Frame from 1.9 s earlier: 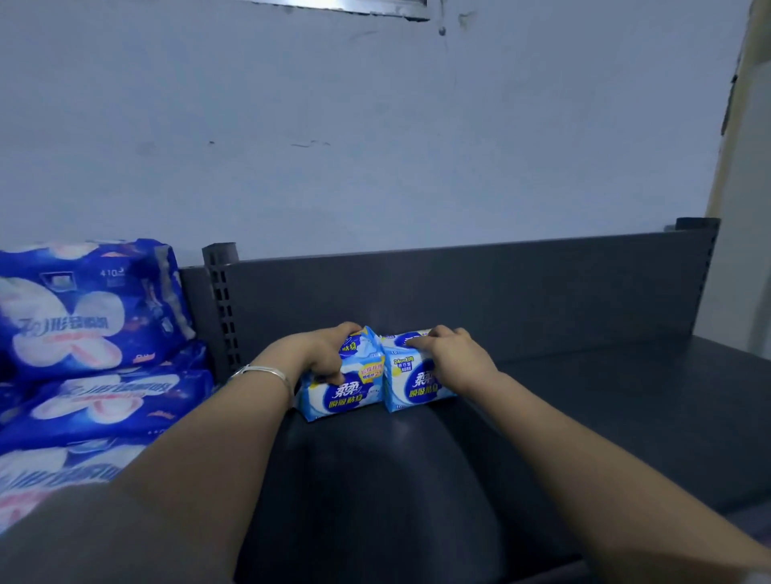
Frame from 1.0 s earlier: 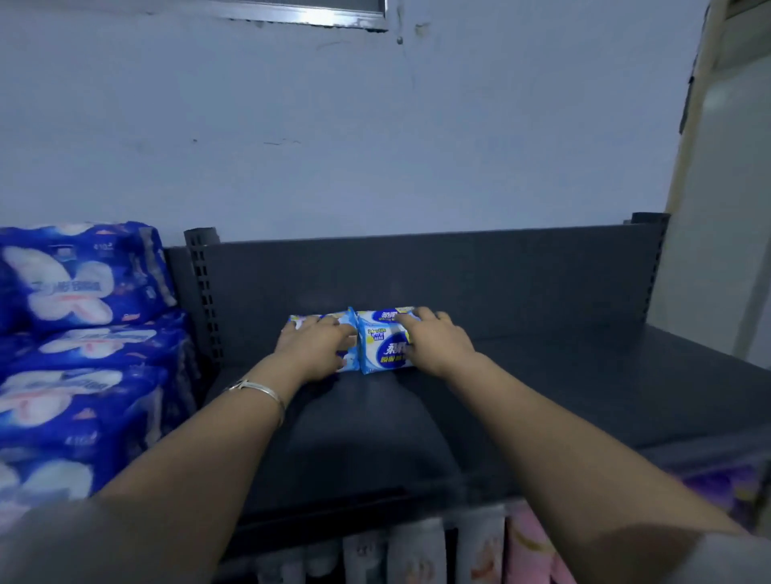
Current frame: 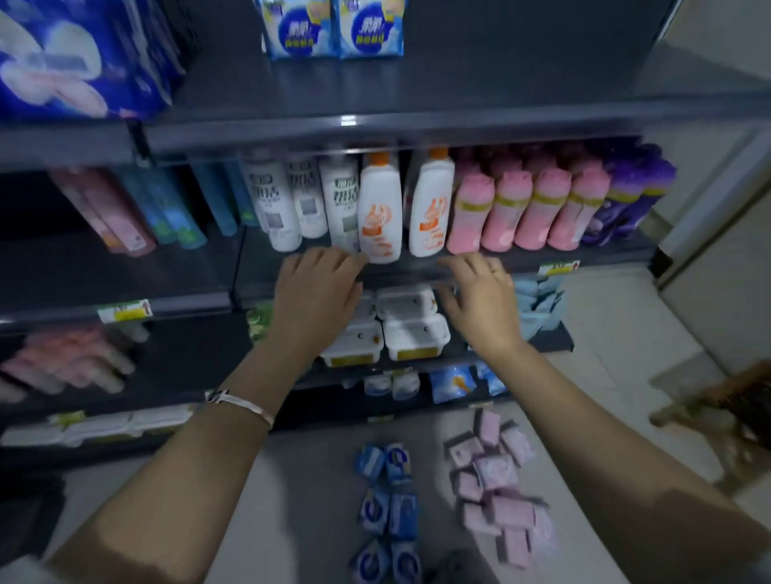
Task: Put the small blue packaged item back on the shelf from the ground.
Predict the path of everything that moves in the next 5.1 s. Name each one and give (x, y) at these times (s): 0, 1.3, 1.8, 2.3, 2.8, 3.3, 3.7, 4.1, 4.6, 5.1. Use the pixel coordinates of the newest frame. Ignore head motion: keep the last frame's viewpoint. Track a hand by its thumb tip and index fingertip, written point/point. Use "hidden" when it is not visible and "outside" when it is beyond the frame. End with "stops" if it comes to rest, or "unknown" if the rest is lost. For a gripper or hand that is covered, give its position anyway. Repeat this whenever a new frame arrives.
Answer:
small blue sanitary pad pack: (373, 511) (376, 503) (376, 499) (361, 459) (326, 356) (153, 39) outside outside outside outside
small blue sanitary pad pack: (404, 514) (401, 512) (402, 514) (390, 469) (369, 372) (271, 65) outside outside outside outside
left hand: (348, 287)/(355, 261) (379, 541)/(377, 512) (381, 520)/(375, 488) (364, 491)/(359, 453) (337, 381)/(330, 333) (271, 167)/(194, 56) outside (301, 8)/outside (301, 25)/outside outside
right hand: (442, 284)/(443, 263) (417, 518)/(395, 502) (416, 527)/(400, 509) (403, 494)/(403, 457) (372, 383)/(387, 328) (348, 180)/(388, 99) outside outside outside outside

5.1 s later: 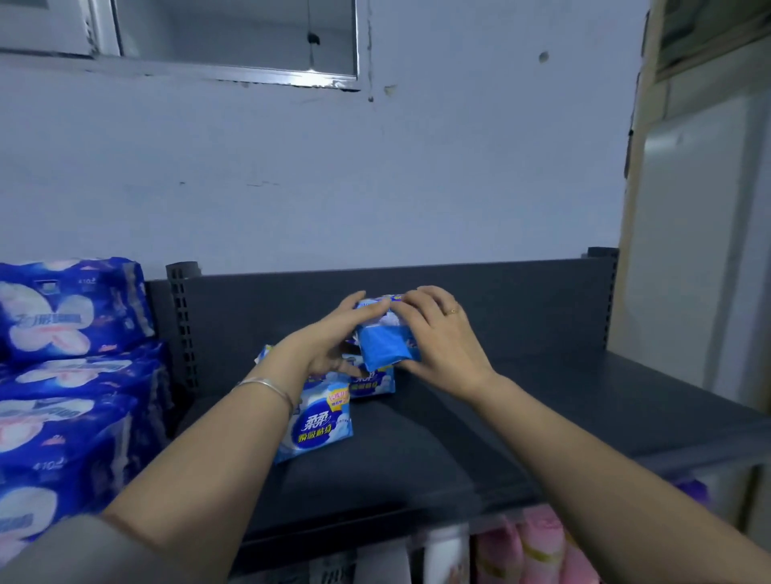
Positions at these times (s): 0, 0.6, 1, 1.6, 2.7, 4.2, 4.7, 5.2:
small blue sanitary pad pack: (316, 417) (316, 417) (316, 417) (306, 407) (299, 402) (295, 427) stops
small blue sanitary pad pack: (387, 334) (441, 331) (438, 344) (387, 390) (381, 394) (381, 405) stops
left hand: (390, 307)/(373, 297) (436, 355)/(422, 292) (432, 378)/(425, 302) (302, 417)/(313, 368) (308, 417)/(319, 357) unknown
right hand: (396, 362)/(396, 302) (456, 306)/(451, 315) (438, 352)/(444, 324) (394, 406)/(401, 365) (388, 412)/(428, 351) outside outside outside

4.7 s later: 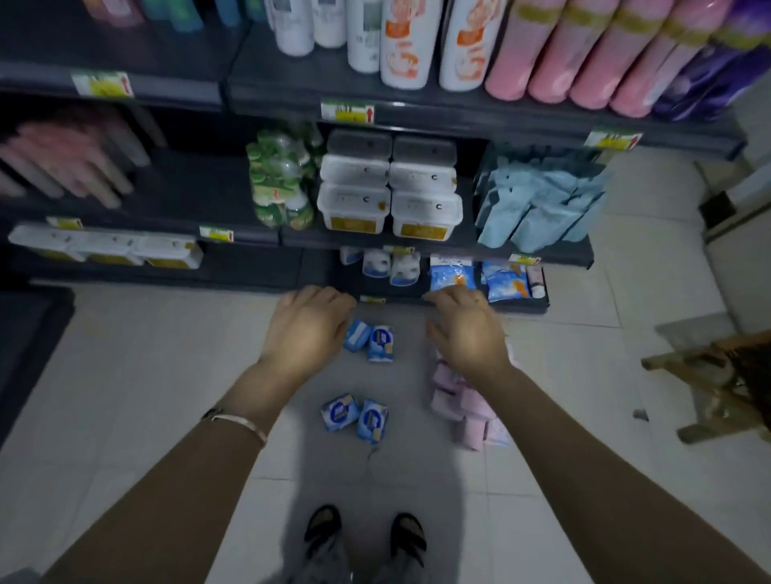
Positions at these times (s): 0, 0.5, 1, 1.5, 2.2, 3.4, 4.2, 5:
small blue sanitary pad pack: (340, 412) (340, 412) (339, 409) (340, 390) (287, 156) outside outside outside
small blue sanitary pad pack: (372, 420) (372, 420) (367, 421) (371, 407) (377, 179) outside outside outside
left hand: (342, 315)/(347, 310) (344, 434)/(350, 411) (344, 425)/(346, 392) (347, 403)/(345, 370) (293, 197)/(274, 97) outside outside outside
right hand: (431, 320)/(428, 305) (393, 418)/(387, 403) (380, 433)/(363, 414) (380, 415)/(373, 386) (378, 214)/(406, 157) outside outside outside

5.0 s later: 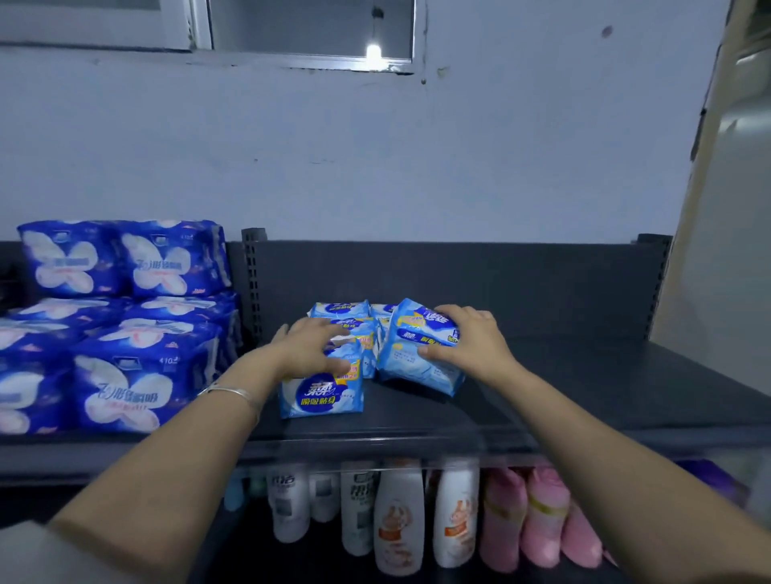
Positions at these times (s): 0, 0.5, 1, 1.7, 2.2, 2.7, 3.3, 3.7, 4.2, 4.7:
small blue sanitary pad pack: (423, 346) (459, 339) (504, 374) (505, 324) (449, 386) (428, 373) (395, 373) stops
left hand: (344, 363)/(347, 330) (463, 314)/(452, 325) (503, 383)/(497, 314) (531, 339)/(478, 279) (443, 377)/(448, 341) (350, 397)/(352, 338) (340, 389)/(355, 337) (345, 375)/(353, 335) (368, 455)/(368, 430) outside
right hand: (419, 348)/(434, 309) (462, 377)/(469, 312) (532, 346)/(521, 326) (511, 322)/(506, 341) (457, 395)/(453, 347) (439, 383)/(439, 338) (399, 383)/(404, 342) (399, 394)/(414, 335) (425, 462)/(427, 433) outside

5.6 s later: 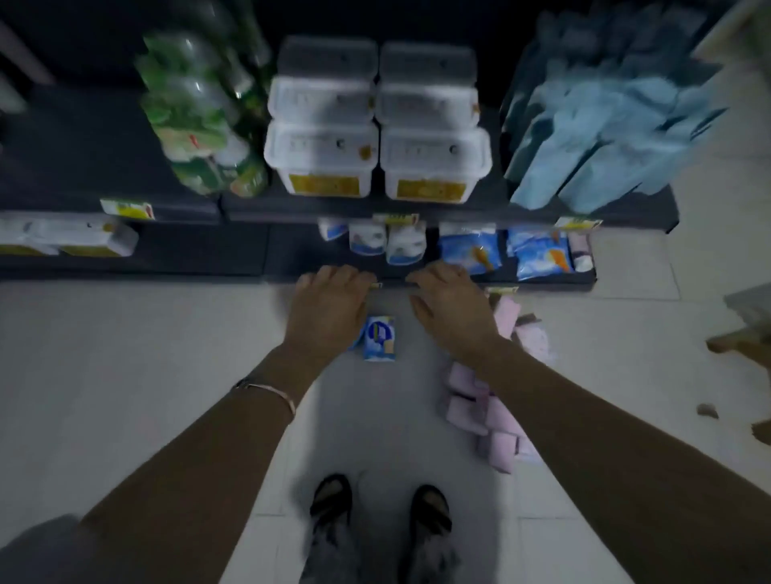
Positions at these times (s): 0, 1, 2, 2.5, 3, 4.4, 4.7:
small blue sanitary pad pack: (359, 337) (353, 317) hidden hidden hidden hidden hidden
left hand: (350, 309)/(362, 285) (354, 336)/(354, 303) unknown
right hand: (417, 299)/(415, 287) (367, 340)/(385, 300) unknown

